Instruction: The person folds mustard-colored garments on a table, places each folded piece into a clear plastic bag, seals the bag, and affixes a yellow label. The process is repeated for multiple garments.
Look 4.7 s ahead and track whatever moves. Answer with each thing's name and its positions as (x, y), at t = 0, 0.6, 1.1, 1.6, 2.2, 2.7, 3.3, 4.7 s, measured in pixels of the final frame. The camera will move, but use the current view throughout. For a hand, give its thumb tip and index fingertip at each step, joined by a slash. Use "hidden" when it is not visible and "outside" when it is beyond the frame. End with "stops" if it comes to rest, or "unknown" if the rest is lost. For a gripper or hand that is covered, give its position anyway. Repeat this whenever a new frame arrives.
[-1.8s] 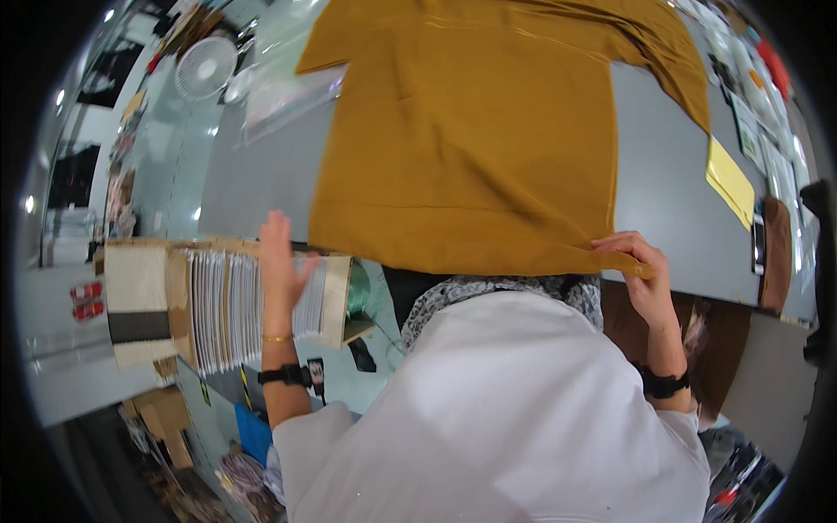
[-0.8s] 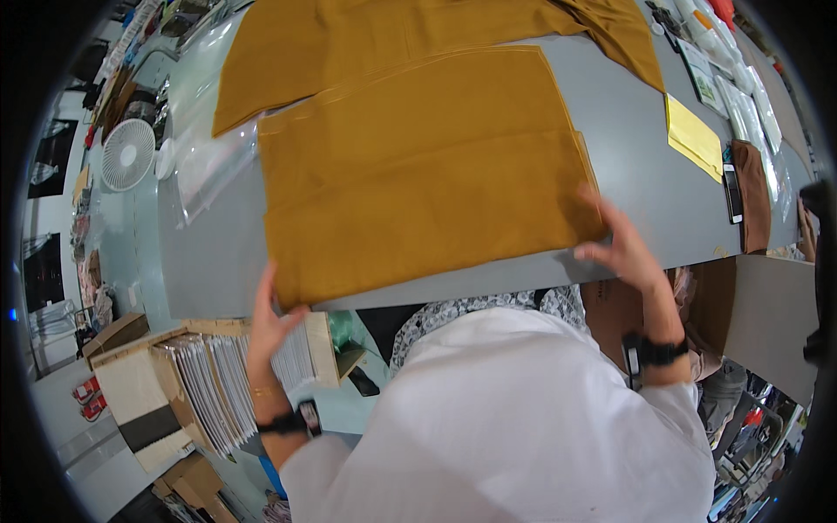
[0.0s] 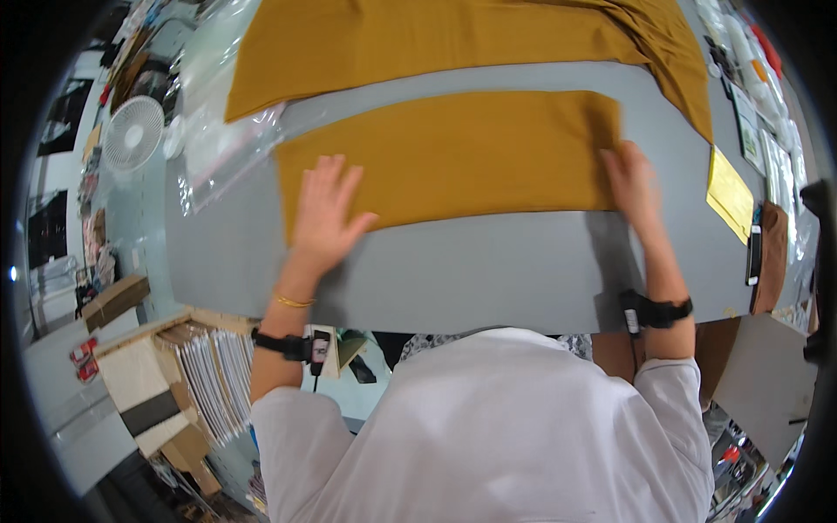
mustard garment: (451, 154) (492, 201) (402, 199) (227, 236) stops
mustard garment: (445, 34) (445, 34) (445, 34) outside (463, 163) (522, 149) (540, 86) (433, 76)
left hand: (366, 212)/(354, 170) (413, 197)/(400, 170) (419, 241)/(405, 187) (414, 87)/(419, 56) (183, 129)/(191, 103) (589, 207)/(595, 193) (681, 115)/(683, 91) (236, 114)/(228, 105)
right hand: (603, 159)/(617, 157) (436, 218)/(448, 200) (568, 153)/(569, 139) (710, 94)/(710, 102) (597, 277)/(594, 268) (632, 163)/(646, 140) (638, 143)/(634, 113) (682, 152)/(682, 143)

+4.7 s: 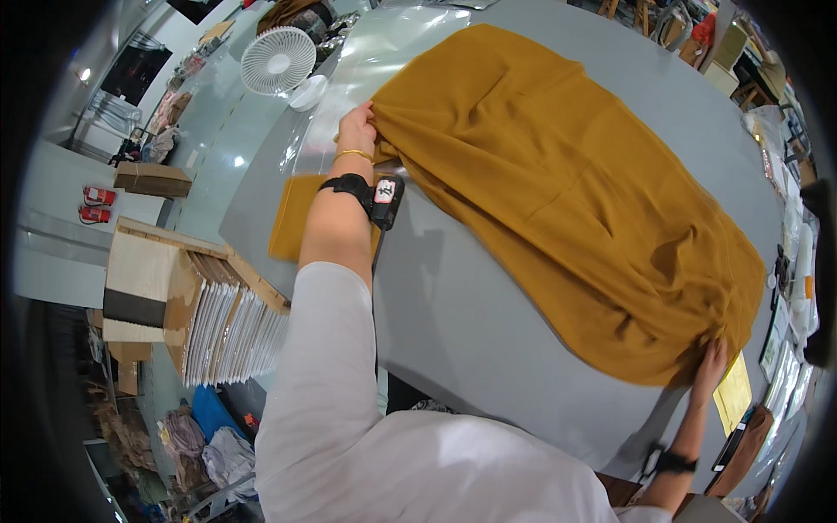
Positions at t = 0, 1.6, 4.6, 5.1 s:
mustard garment: (562, 196) (748, 338) (593, 465) (556, 415)
left hand: (373, 112)/(370, 98) (677, 315)/(710, 244) (100, 282)/(81, 272) (288, 352)/(290, 350)

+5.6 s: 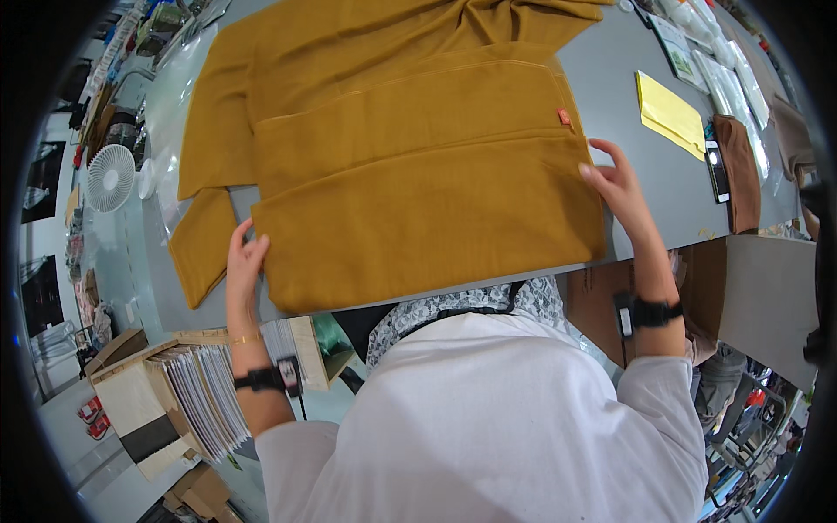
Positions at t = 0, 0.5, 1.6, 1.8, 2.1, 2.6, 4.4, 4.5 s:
mustard garment: (425, 196) (424, 216) (420, 164) (460, 200) (434, 211) (396, 220) (190, 254) (190, 254)
mustard garment: (373, 39) (373, 39) (373, 39) (373, 39) (373, 39) (373, 39) (524, 75) (522, 80)
left hand: (269, 244)/(258, 222) (258, 346)/(255, 333) (298, 187)/(275, 162) (377, 256)/(347, 208) (321, 231)/(315, 218) (317, 231)/(306, 218) (236, 194)/(231, 193) (243, 197)/(240, 199)
right hand: (579, 175)/(586, 148) (626, 278)/(626, 264) (570, 104)/(588, 98) (631, 154)/(627, 151) (531, 160)/(527, 121) (477, 195)/(497, 173) (630, 176)/(647, 180) (629, 180)/(647, 186)

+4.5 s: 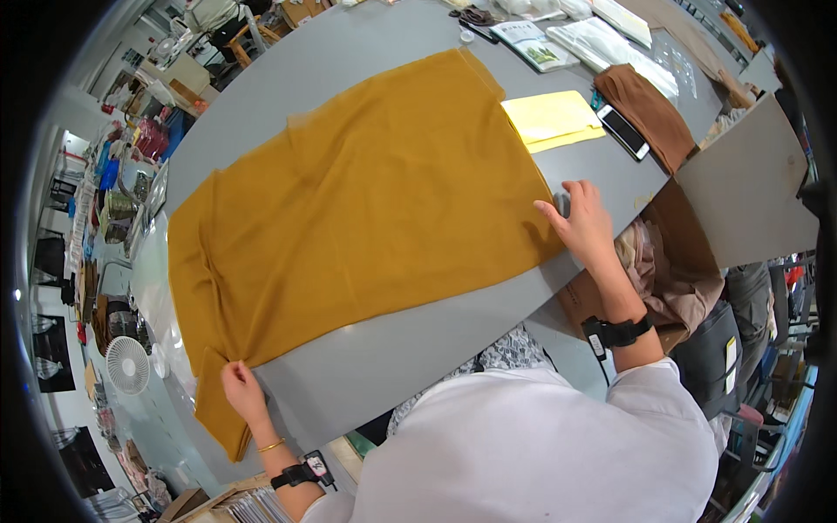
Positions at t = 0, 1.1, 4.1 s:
mustard garment: (366, 220) (341, 222) hidden
left hand: (244, 363)/(242, 365) (187, 325)/(189, 318) unknown
right hand: (537, 208)/(559, 200) (664, 172)/(659, 162) unknown

